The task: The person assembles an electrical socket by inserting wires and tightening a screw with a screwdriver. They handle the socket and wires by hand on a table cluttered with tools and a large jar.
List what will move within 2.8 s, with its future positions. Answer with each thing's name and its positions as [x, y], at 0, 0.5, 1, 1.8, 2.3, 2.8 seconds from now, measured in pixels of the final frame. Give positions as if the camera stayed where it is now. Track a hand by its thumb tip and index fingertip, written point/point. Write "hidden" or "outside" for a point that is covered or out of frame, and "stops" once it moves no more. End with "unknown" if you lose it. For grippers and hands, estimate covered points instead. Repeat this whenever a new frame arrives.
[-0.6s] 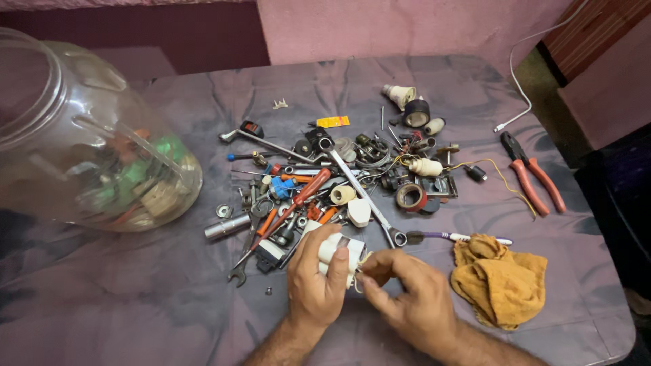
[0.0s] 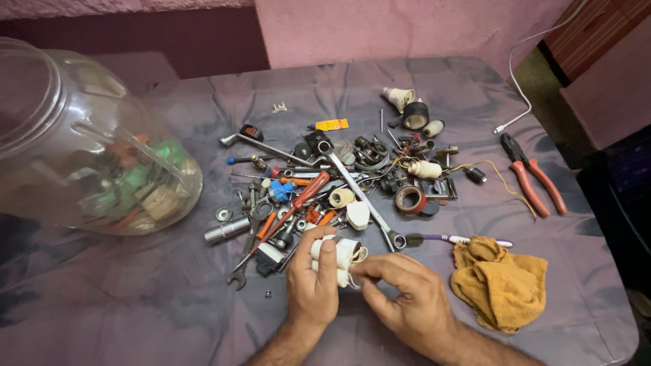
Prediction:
left hand: [329, 242]/[332, 232] [348, 251]/[334, 230] [321, 241]/[320, 227] [342, 278]/[325, 240] [352, 285]/[325, 244] [349, 273]/[325, 240]
right hand: [365, 284]/[360, 269] [366, 276]/[381, 270] [364, 274]/[365, 252] [369, 296]/[365, 280] [373, 282]/[391, 265] [372, 280]/[386, 281]

